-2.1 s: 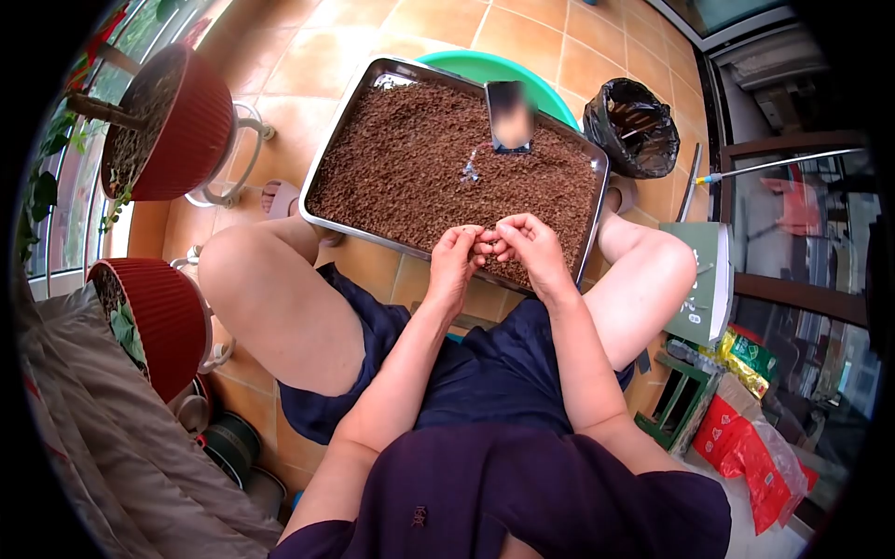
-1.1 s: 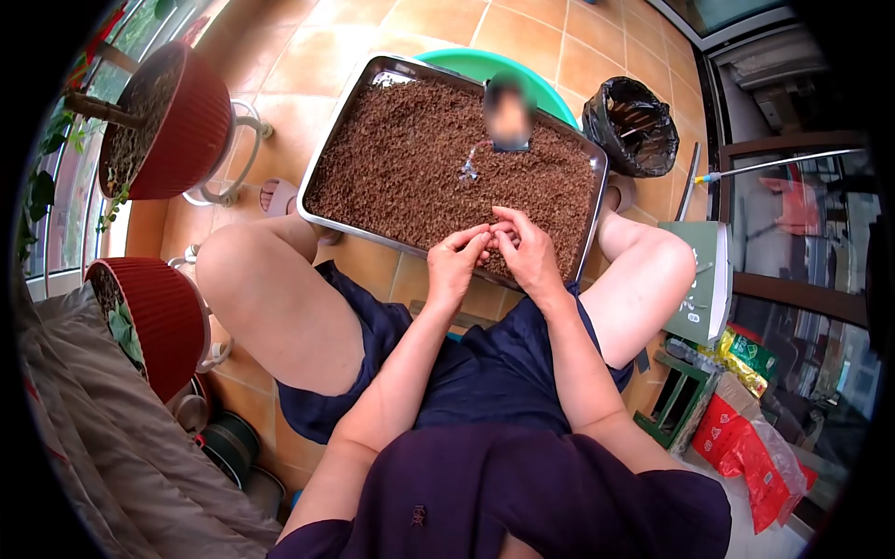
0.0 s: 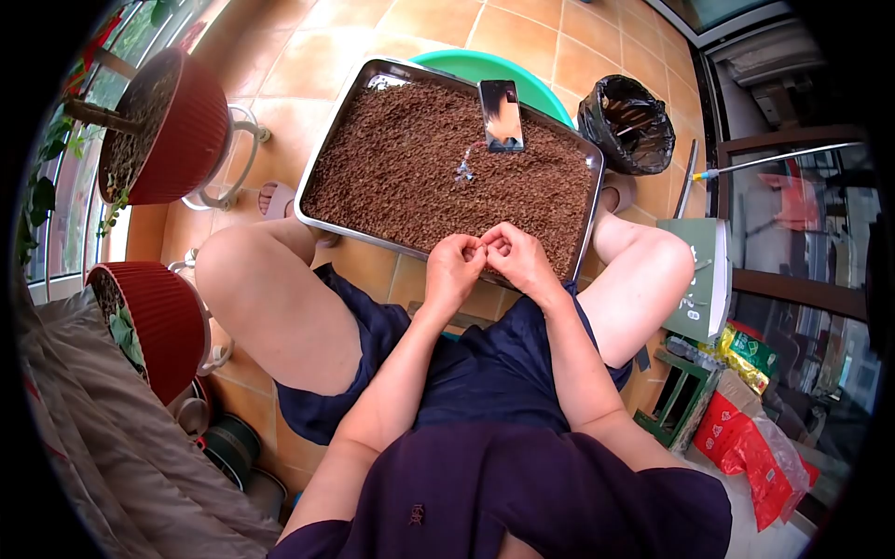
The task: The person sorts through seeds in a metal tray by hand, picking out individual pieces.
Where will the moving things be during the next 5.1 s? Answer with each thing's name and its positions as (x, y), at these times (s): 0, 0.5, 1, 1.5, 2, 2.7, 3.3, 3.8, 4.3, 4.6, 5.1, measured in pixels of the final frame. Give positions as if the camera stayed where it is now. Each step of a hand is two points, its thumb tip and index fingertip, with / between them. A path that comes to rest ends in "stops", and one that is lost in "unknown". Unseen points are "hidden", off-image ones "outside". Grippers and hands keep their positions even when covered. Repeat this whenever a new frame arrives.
left hand: (484, 248)/(479, 247) (481, 249)/(477, 247) (492, 239)/(498, 240) (493, 267)/(500, 254) (490, 251)/(493, 268) (462, 240)/(466, 251) (457, 235)/(462, 246) (449, 236)/(468, 233) (438, 237)/(454, 240) (438, 240)/(450, 241) (424, 245)/(435, 238)
right hand: (490, 247)/(487, 242) (487, 246)/(492, 242) (507, 220)/(505, 222) (454, 212)/(453, 208) (490, 208)/(491, 207) (518, 213)/(518, 214) (520, 213)/(526, 211) (499, 237)/(500, 233) (516, 231)/(518, 229) (494, 243)/(499, 223) (534, 213)/(535, 209)

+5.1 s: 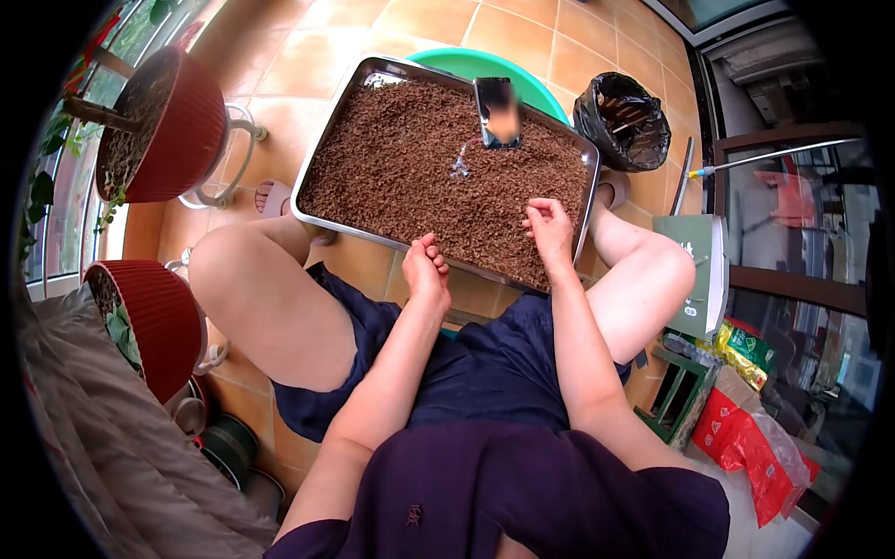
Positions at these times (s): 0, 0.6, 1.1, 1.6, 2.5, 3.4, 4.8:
left hand: (420, 241)/(431, 234) (405, 240)/(408, 227) (413, 231)/(418, 227) (418, 233)/(422, 231) (423, 235)/(434, 228) (407, 242)/(411, 232) (416, 239)/(424, 231)
right hand: (530, 208)/(530, 205) (459, 218)/(461, 213) (494, 204)/(491, 209) (503, 205)/(504, 210) (470, 226)/(468, 225) (450, 203)/(453, 199) (460, 210)/(462, 208)

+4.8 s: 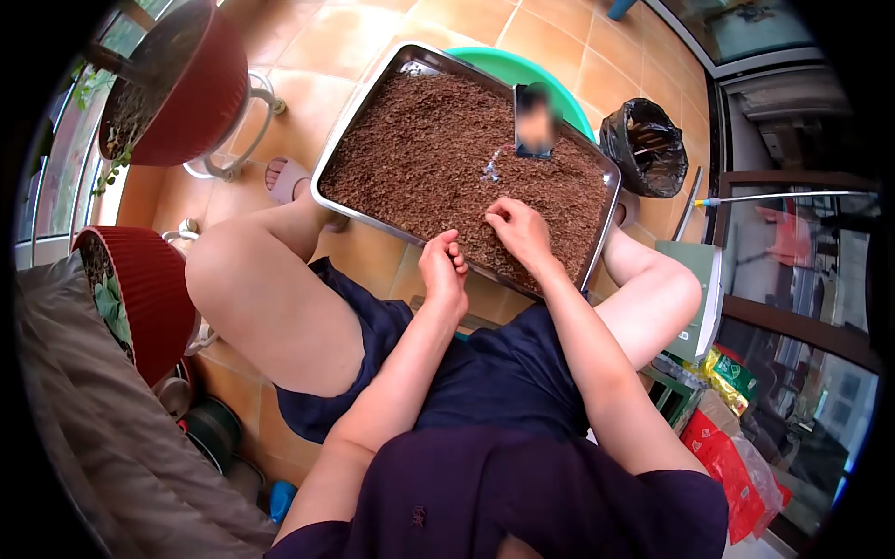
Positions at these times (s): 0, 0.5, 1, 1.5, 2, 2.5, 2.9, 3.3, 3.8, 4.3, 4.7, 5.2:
small bunch of brown seed bits: hidden (494, 261) (529, 250) hidden hidden hidden hidden hidden hidden hidden hidden hidden
left hand: (444, 240)/(453, 232) (485, 237)/(504, 231) (525, 225)/(539, 221) (714, 113)/(680, 121) (734, 169)/(734, 165) (738, 512)/(748, 503) (707, 416)/(716, 403) (437, 273)/(430, 252) (474, 285)/(459, 271) (453, 256)/(438, 245) (462, 233)/(449, 221) (441, 107)/(419, 108)
right hand: (492, 215)/(493, 214) (532, 260)/(533, 254) (637, 234)/(641, 237) (648, 264)/(648, 264) (630, 232)/(631, 232) (588, 239)/(585, 230) (584, 237)/(587, 238) (598, 239)/(599, 238) (573, 207)/(578, 210) (552, 211)/(556, 212) (589, 211)/(592, 216) (546, 212)/(551, 213)

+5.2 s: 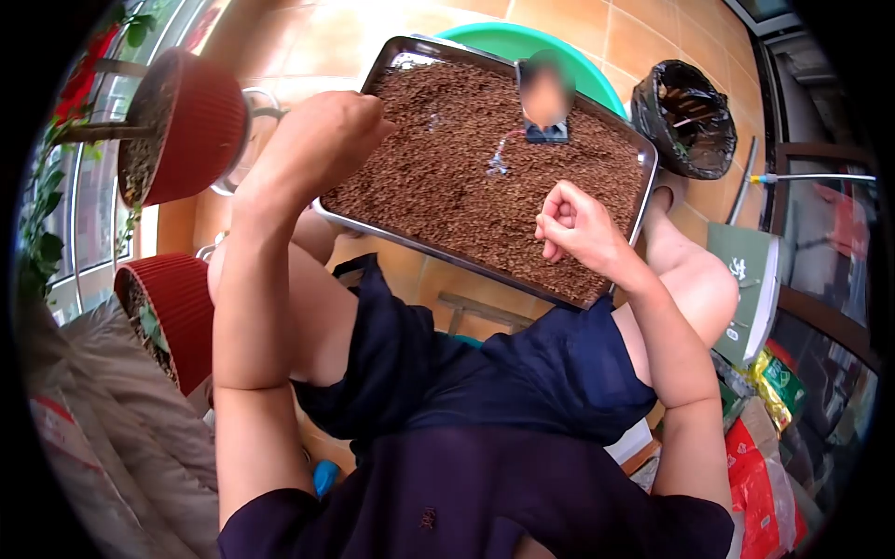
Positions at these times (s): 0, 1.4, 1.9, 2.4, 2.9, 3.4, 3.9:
left hand: (383, 126)/(364, 130) (300, 94)/(310, 82) (244, 74)/(253, 58) (252, 73)/(260, 61) (252, 76)/(266, 55) (335, 105)/(364, 97) (332, 91)/(359, 90)
right hand: (539, 220)/(548, 220) (449, 184)/(449, 180) (393, 155)/(394, 149) (388, 147)/(388, 143) (398, 145)/(401, 146) (342, 112)/(340, 104) (339, 99)/(346, 89)

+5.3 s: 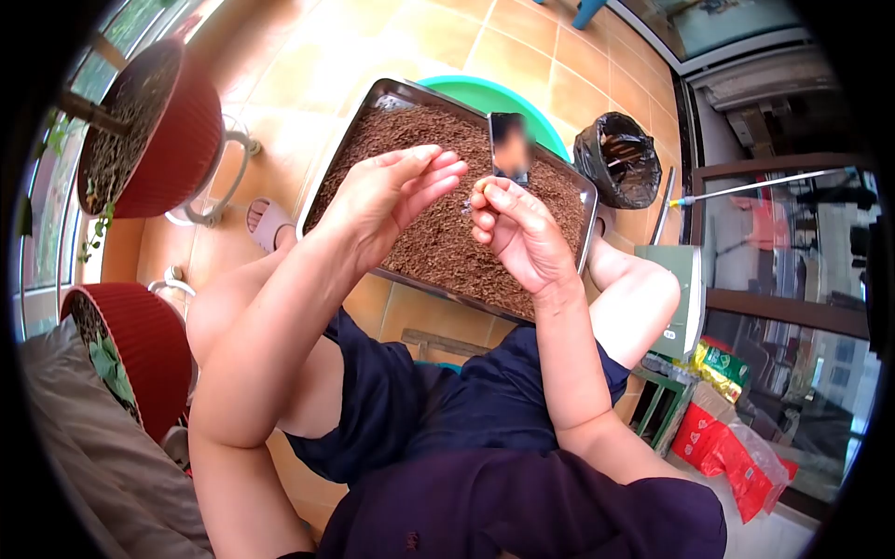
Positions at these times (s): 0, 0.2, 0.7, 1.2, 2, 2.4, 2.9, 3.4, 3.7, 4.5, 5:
left hand: (429, 149)/(441, 152) (446, 170)/(461, 175) (482, 185)/(487, 199) (490, 204)/(497, 217) (469, 183)/(479, 198) (479, 185)/(487, 199) (471, 180)/(479, 194) (471, 184)/(479, 198) (492, 199)/(501, 209) (523, 207)/(508, 220) (526, 197)/(523, 209)
right hand: (497, 191)/(484, 186) (521, 223)/(517, 219) (574, 239)/(574, 231) (538, 254)/(527, 238) (535, 226)/(534, 224) (534, 236)/(539, 229) (536, 234)/(539, 234) (523, 221)/(526, 223) (535, 211)/(529, 215) (520, 219)/(518, 214) (543, 265)/(544, 258)

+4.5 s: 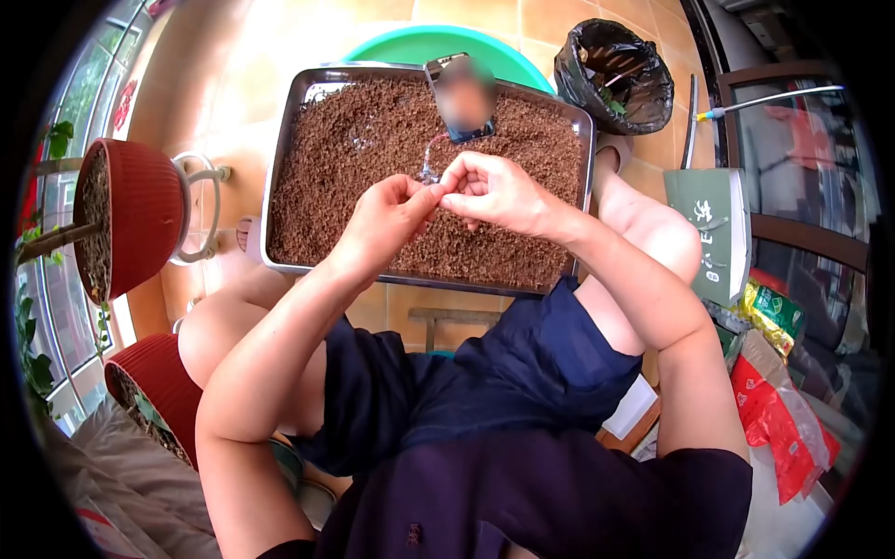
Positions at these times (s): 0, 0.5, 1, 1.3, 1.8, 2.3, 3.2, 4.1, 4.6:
left hand: (442, 186)/(431, 205) (433, 178)/(433, 194) (424, 185)/(435, 180) (414, 189)/(425, 178) (393, 192)/(414, 188) (446, 235)/(429, 243) (386, 200)/(392, 210) (370, 185)/(375, 198) (376, 184)/(379, 204)
right hand: (445, 201)/(445, 193) (518, 234)/(517, 226) (514, 221)/(517, 217) (490, 221)/(497, 213) (488, 214)/(491, 210) (451, 246)/(453, 248) (534, 170)/(533, 157) (537, 170)/(536, 165) (491, 180)/(487, 176)

